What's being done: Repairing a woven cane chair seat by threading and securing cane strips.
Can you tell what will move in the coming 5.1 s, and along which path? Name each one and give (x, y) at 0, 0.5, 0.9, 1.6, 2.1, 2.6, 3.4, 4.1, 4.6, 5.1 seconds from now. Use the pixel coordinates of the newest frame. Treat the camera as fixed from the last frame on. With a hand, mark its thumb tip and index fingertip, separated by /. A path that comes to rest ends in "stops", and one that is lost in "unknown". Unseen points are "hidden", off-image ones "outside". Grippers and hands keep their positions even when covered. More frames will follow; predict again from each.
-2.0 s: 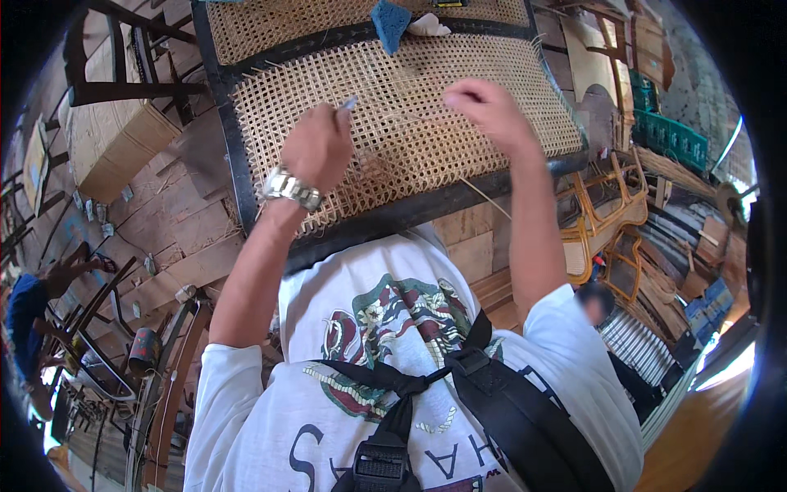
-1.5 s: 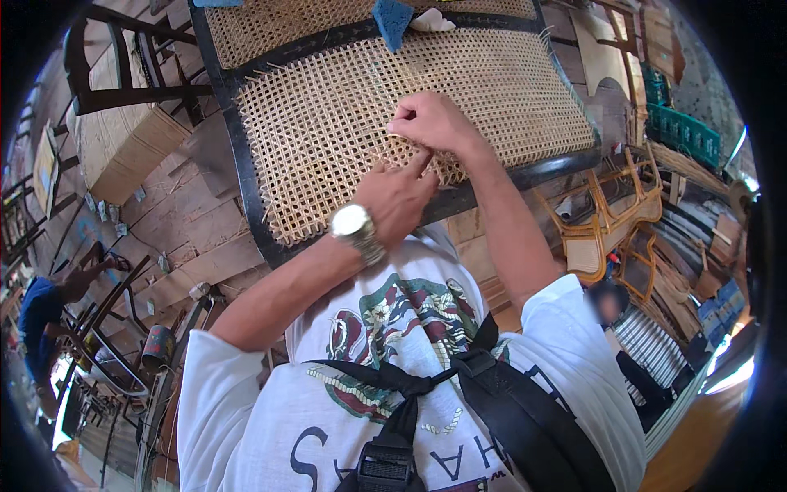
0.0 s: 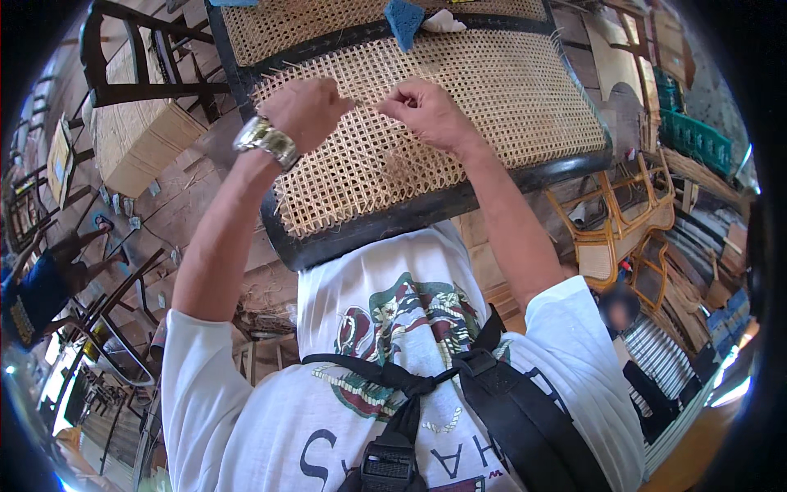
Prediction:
thin cane strip: (379, 109) (389, 123) (392, 119) (374, 107) (384, 120) (382, 125) (400, 106) (397, 137) (406, 134) (399, 142)
small metal weaving tool: (355, 103) (366, 113) (372, 119) (344, 106) (306, 92) (272, 81) (356, 102) (276, 76) (345, 109) (281, 84)
left hand: (353, 103)/(327, 109) (366, 116)/(354, 116) (378, 120)/(352, 135) (348, 106)/(328, 111) (361, 119)/(345, 121) (274, 86)/(257, 89) (348, 114)/(336, 109) (292, 85)/(275, 87) (357, 122)/(333, 118) (287, 90)/(268, 93)
right hand: (381, 108)/(389, 113) (397, 116)/(409, 118) (394, 126)/(395, 127) (375, 107)/(384, 110) (387, 119)/(397, 120) (386, 129)/(396, 122) (411, 101)/(416, 90) (399, 145)/(406, 119) (406, 138)/(407, 132) (400, 142)/(399, 133)

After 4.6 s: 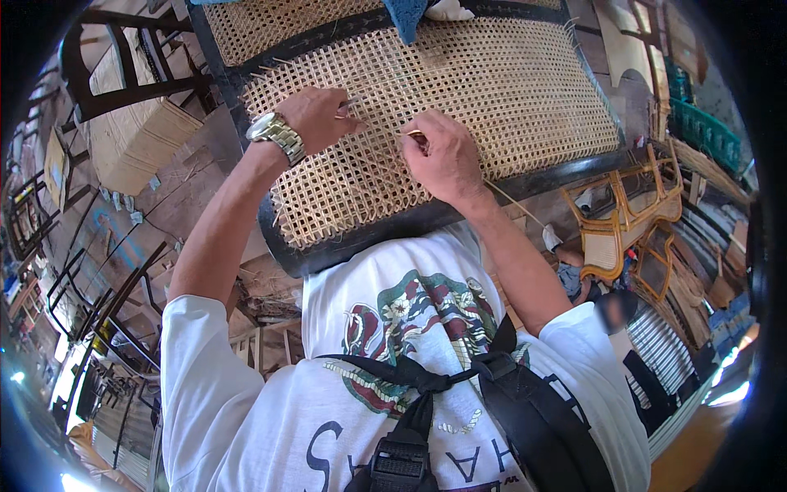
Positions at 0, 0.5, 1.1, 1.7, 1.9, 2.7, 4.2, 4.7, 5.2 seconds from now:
thin cane strip: (412, 134) (404, 144) (406, 115) (354, 104) (350, 105) (377, 113) (358, 110) (362, 95) (345, 101)
small metal weaving tool: (346, 107) (275, 81) (286, 60) (312, 98) (327, 89) hidden (345, 113) (260, 73) (323, 106)
left hand: (359, 121)/(333, 116) (282, 88)/(262, 91) (324, 84)/(281, 68) (352, 101)/(334, 120) (352, 94)/(351, 116) (344, 114)/(336, 118) (346, 108)/(330, 125) (272, 75)/(246, 82) (323, 107)/(306, 113)
right hand: (411, 139)/(413, 133) (405, 144)/(404, 134) (452, 64)/(426, 54) (360, 112)/(364, 102) (354, 110)/(360, 102) (383, 108)/(394, 107) (364, 116)/(372, 119) (360, 95)/(367, 92) (355, 99)/(373, 105)

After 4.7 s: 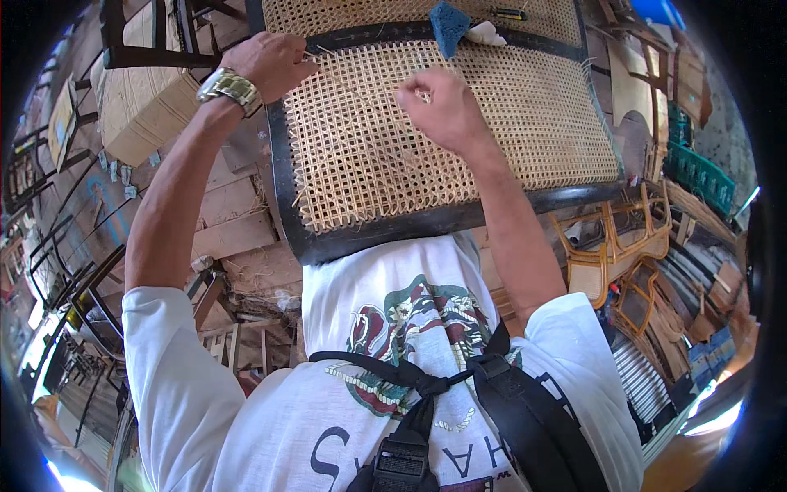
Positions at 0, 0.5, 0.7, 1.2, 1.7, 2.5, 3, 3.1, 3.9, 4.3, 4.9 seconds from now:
thin cane strip: (400, 96) (378, 100) (386, 107) (380, 105) (365, 69) (374, 102) (373, 101) (365, 101) (369, 104) (376, 113) (401, 104)
small metal weaving tool: (306, 55) (356, 101) (361, 111) (367, 104) (361, 105) (353, 106) (365, 108) (364, 107) (360, 103) (300, 63) (363, 82)
left hand: (318, 60)/(290, 61) (357, 101)/(338, 104) (353, 104)/(342, 104) (374, 106)/(346, 118) (353, 67)/(325, 64) (340, 100)/(332, 102) (350, 99)/(343, 102) (351, 109)/(342, 110) (359, 102)/(340, 113) (295, 68)/(278, 68) (361, 102)/(343, 89)
right hand: (399, 96)/(403, 94) (388, 99)/(403, 109) (394, 101)/(404, 108) (385, 112)/(390, 105) (360, 78)/(363, 84) (380, 101)/(381, 90) (377, 104)/(374, 90) (371, 105)/(367, 92) (371, 109)/(384, 107) (384, 113)/(391, 106) (406, 111)/(423, 129)

